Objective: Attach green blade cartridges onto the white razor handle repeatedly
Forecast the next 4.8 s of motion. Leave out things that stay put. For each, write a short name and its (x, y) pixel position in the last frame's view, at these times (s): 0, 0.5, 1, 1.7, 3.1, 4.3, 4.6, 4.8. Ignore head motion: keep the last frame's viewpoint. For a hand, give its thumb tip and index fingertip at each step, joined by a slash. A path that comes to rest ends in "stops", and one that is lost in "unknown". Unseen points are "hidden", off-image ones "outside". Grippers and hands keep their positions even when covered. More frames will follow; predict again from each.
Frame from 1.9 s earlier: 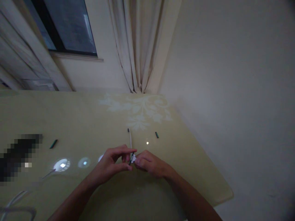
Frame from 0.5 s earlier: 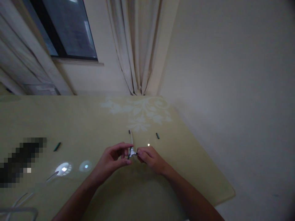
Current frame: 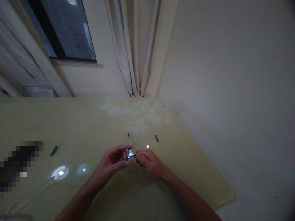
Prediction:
white razor with black head: (136, 156) (134, 156) (134, 156) (133, 157) (166, 127) (162, 135) stops
left hand: (131, 162)/(131, 148) (129, 161)/(130, 146) (129, 160)/(129, 146) (128, 160)/(129, 147) (125, 162)/(137, 161) (128, 164)/(138, 166) (129, 163)/(138, 164) (127, 161)/(137, 161)
right hand: (136, 155)/(142, 165) (135, 154)/(138, 167) (135, 153)/(137, 167) (134, 154)/(137, 167) (165, 127)/(166, 130) (160, 136)/(160, 136) stops

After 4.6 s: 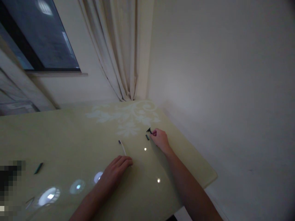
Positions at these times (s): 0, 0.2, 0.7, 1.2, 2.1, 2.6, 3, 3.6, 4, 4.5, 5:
white toothbrush with dark bristles: (124, 150) (124, 150) (124, 150) (157, 130) (140, 143) (136, 153) (138, 151) stops
green blade cartridge: (147, 138) (147, 138) (147, 138) (147, 138) (124, 158) (126, 158) (126, 157) (125, 156) (127, 158) (127, 159) (127, 162)
left hand: (123, 166)/(132, 165) (121, 164)/(131, 163) (131, 169)/(139, 166) (141, 160)/(145, 155) (123, 162)/(119, 153) (125, 165)/(123, 158) (126, 163)/(125, 154) (127, 163)/(127, 152) (129, 164)/(128, 156) (125, 165)/(126, 163) (127, 171)/(126, 159)
right hand: (151, 135)/(152, 135) (151, 135)/(152, 135) (131, 140)/(132, 148) (153, 120)/(152, 130) (131, 143)/(133, 149) (126, 159)/(128, 162) (126, 157)/(130, 159) (126, 157)/(130, 159) (129, 160)/(133, 160) (130, 155)/(133, 158) (129, 158)/(134, 161)

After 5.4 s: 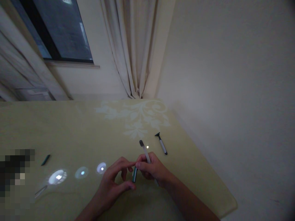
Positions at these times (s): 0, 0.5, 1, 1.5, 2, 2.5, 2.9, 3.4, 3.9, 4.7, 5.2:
white toothbrush with dark bristles: (149, 161) (147, 163) (146, 160) (138, 162) (139, 160) (141, 156) (142, 154) (139, 158) (141, 156) (140, 160) (138, 162)
green blade cartridge: (135, 174) (134, 174) (131, 167) (125, 161) (126, 160) (127, 161) (128, 163) (128, 163) (125, 160) stops
left hand: (135, 186)/(136, 165) (137, 181)/(134, 164) (132, 171)/(130, 158) (126, 165)/(124, 154) (127, 163)/(126, 153) (127, 165)/(127, 155) (129, 167)/(129, 157) (127, 166)/(127, 156) stops
right hand: (135, 164)/(140, 168) (133, 166)/(137, 169) (141, 150)/(135, 166) (135, 159)/(131, 168) (136, 158)/(132, 164) (139, 156)/(136, 163) (139, 155)/(135, 160) (138, 156)/(133, 159) (138, 156)/(132, 159) (138, 160)/(130, 160) (138, 160)/(131, 158)

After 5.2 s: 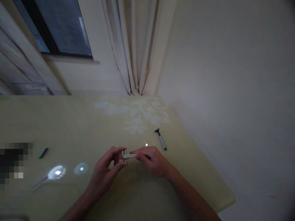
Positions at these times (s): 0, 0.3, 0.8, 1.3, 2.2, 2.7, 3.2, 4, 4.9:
right hand: (136, 154)/(130, 153) (137, 154)/(131, 152) (136, 152)/(131, 151) (136, 151)/(133, 155) (135, 153)/(137, 162) (136, 152)/(130, 157) (135, 153)/(129, 162) (135, 156)/(129, 170) (135, 157)/(130, 171)

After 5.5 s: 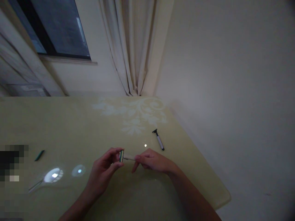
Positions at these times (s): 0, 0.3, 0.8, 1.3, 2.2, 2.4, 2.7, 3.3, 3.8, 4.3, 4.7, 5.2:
right hand: (135, 157)/(131, 171) (134, 156)/(130, 172) (135, 154)/(131, 169) (137, 152)/(132, 167) (135, 153)/(131, 166) (135, 152)/(129, 166) (135, 151)/(129, 163) (134, 152)/(130, 165) (135, 151)/(130, 165) (133, 154)/(129, 167) stops

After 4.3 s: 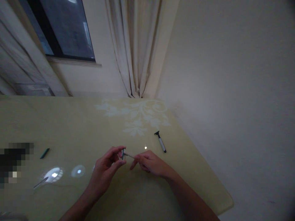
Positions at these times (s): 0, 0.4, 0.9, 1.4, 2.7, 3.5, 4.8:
right hand: (136, 155)/(130, 168) (136, 154)/(131, 168) (137, 155)/(132, 169) (139, 155)/(135, 168) (138, 155)/(134, 168) (138, 152)/(134, 166) (137, 154)/(140, 170)

